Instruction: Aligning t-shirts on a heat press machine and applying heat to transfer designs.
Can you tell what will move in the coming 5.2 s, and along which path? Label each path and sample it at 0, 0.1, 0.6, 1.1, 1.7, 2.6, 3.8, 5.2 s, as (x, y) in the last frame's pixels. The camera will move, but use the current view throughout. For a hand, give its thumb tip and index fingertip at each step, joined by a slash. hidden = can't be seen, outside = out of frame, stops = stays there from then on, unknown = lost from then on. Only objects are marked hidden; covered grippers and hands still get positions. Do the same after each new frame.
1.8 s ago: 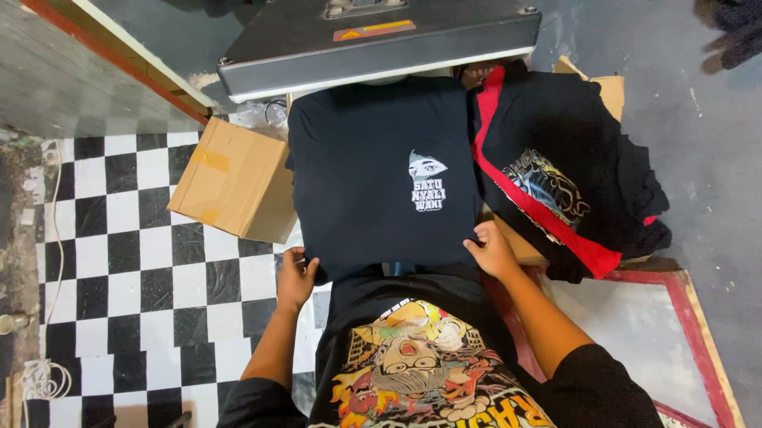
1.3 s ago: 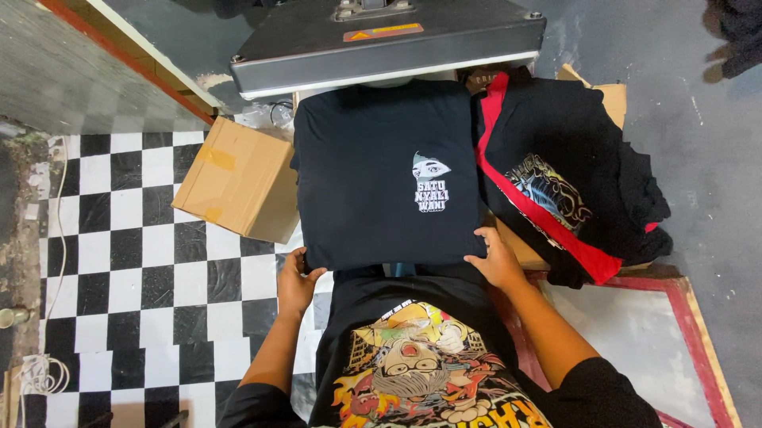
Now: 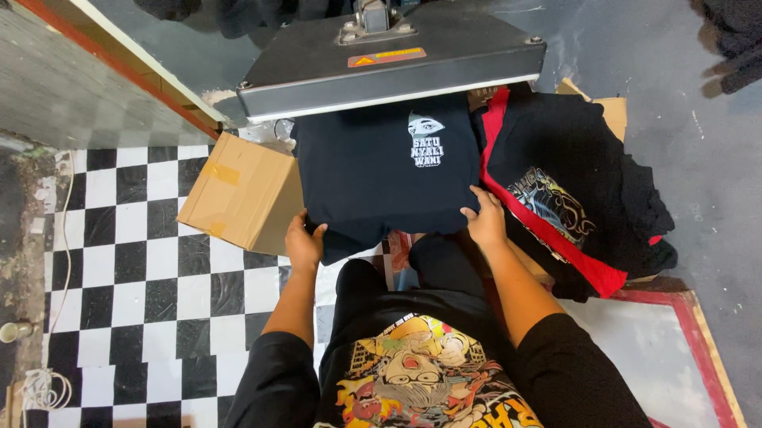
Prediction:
heat press upper plate with lever handle: (388, 52) (388, 52) (388, 52) (388, 52) (388, 52) (399, 61) (399, 129) (398, 150)
left hand: (327, 227)/(306, 212) (327, 227)/(306, 212) (351, 245)/(342, 207) (379, 242)/(361, 214) (387, 188)/(373, 156) outside (401, 180)/(401, 168) (393, 220)/(400, 214)
right hand: (462, 210)/(471, 186) (462, 210)/(471, 186) (430, 230)/(434, 197) (424, 232)/(430, 207) (399, 184)/(398, 157) outside (437, 174)/(434, 170) (422, 218)/(412, 211)

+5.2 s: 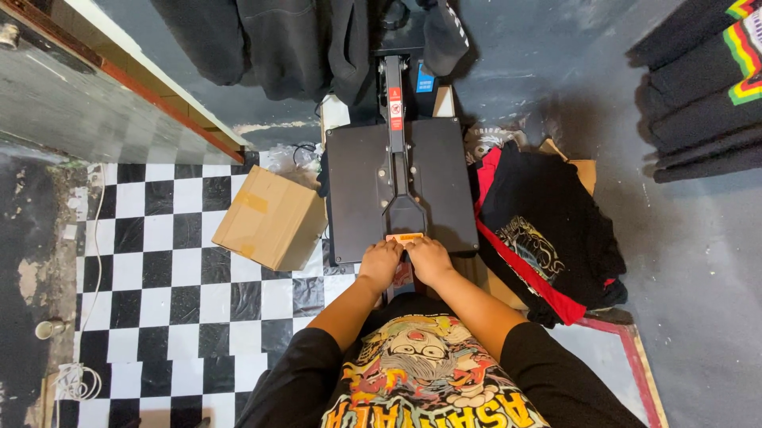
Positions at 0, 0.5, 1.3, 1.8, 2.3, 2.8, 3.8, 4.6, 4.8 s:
heat press upper plate with lever handle: (400, 190) (401, 191) (399, 189) (403, 184) (411, 172) (411, 143) (398, 149) stops
left hand: (393, 256)/(399, 251) (393, 258)/(398, 252) (398, 262)/(398, 248) (406, 259)/(403, 240) (405, 108)/(394, 77) (397, 60)/outside (382, 282)/(374, 268) (347, 259)/(338, 239) (324, 257)/(311, 240)
right hand: (419, 256)/(411, 249) (417, 255)/(410, 250) (411, 266)/(408, 249) (421, 258)/(420, 241) (429, 114)/(436, 73) (431, 68)/outside (417, 278)/(427, 249) (425, 254)/(433, 229) (457, 245)/(470, 232)

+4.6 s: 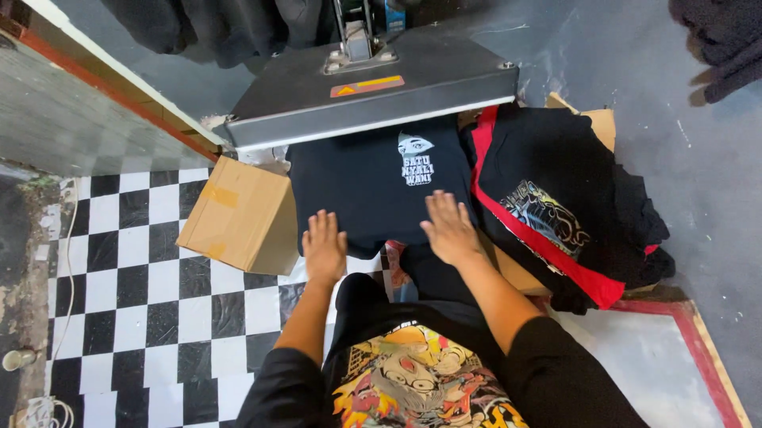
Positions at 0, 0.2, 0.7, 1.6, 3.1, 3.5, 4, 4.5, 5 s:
black t-shirt with white eye logo: (379, 181) (382, 180) (382, 186) (387, 204) (382, 194) (376, 182) (375, 175) (375, 178) (371, 167)
left hand: (342, 234)/(331, 215) (319, 235)/(304, 218) (312, 234)/(302, 234) (379, 248)/(367, 225) (327, 282)/(306, 261) (322, 238)/(302, 219) (322, 236)/(303, 218) (324, 240)/(297, 213) (320, 264)/(313, 228)
right hand: (424, 223)/(430, 198) (458, 214)/(471, 200) (461, 217)/(472, 212) (413, 232)/(420, 206) (468, 265)/(479, 237) (456, 220)/(466, 194) (454, 218)/(465, 196) (453, 221)/(470, 191) (453, 228)/(463, 201)

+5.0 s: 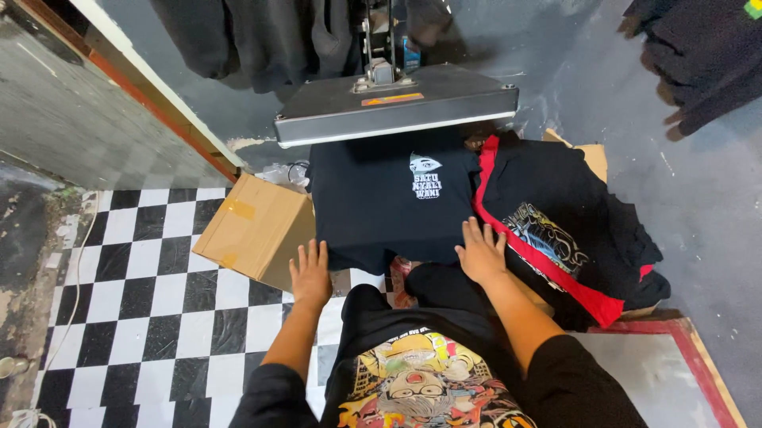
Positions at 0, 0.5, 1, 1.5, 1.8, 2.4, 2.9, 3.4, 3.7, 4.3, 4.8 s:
heat press upper plate with lever handle: (393, 97) (393, 97) (393, 97) (393, 97) (393, 97) (396, 112) (392, 148) (397, 200) stops
left hand: (327, 279)/(323, 243) (388, 250)/(377, 218) (395, 223)/(390, 190) (397, 119)/(396, 67) (386, 1)/outside outside (395, 151)/(390, 143) (395, 254)/(396, 252) (394, 254)/(397, 253) (391, 258)/(395, 259) (392, 261)/(395, 261)
right hand: (457, 248)/(466, 223) (415, 245)/(419, 221) (402, 217)/(401, 195) (408, 112)/(406, 78) (401, 6)/outside outside (421, 143)/(421, 137) (416, 267)/(411, 250) (410, 266)/(409, 252) (410, 271)/(408, 256) (410, 273)/(407, 257)

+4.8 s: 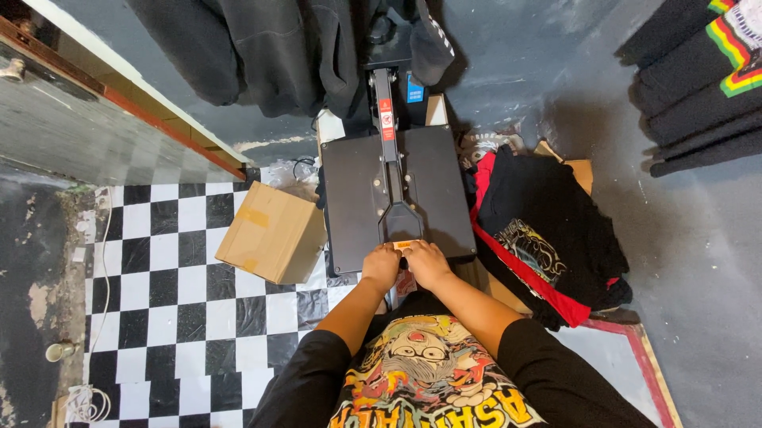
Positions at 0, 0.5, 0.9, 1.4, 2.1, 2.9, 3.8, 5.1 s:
heat press upper plate with lever handle: (396, 197) (397, 198) (397, 200) (398, 198) (397, 196) (399, 193) (398, 164) (385, 135)
left hand: (393, 259)/(396, 258) (392, 264)/(394, 258) (391, 260)/(394, 258) (391, 258)/(395, 257) (392, 257)/(396, 255) (401, 270)/(399, 251) (369, 86)/(362, 37) (390, 268)/(366, 234)
right hand: (410, 268)/(407, 254) (410, 270)/(407, 255) (410, 271)/(407, 255) (410, 268)/(408, 254) (410, 265)/(407, 251) (419, 267)/(414, 248) (407, 79)/(410, 22) (409, 247)/(423, 214)

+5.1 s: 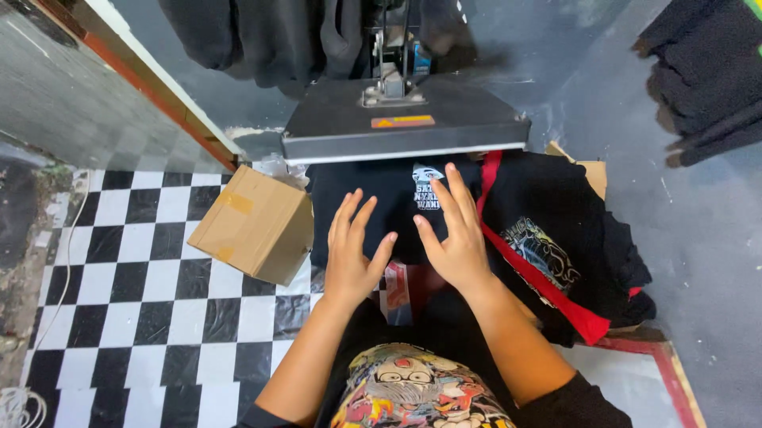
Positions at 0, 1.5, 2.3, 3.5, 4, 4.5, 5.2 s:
black t-shirt with white eye logo: (393, 208) (388, 211) (390, 222) (389, 228) stops
left hand: (395, 236)/(374, 198) (321, 247)/(309, 245) (320, 292)/(310, 291) (382, 250)/(371, 227) (340, 261)/(328, 239) (324, 282)/(315, 277) (338, 318)/(316, 284)
right hand: (415, 215)/(432, 179) (458, 242)/(468, 238) (466, 284)/(476, 278) (412, 221)/(421, 199) (448, 249)/(459, 227) (457, 286)/(472, 277) (464, 312)/(478, 281)

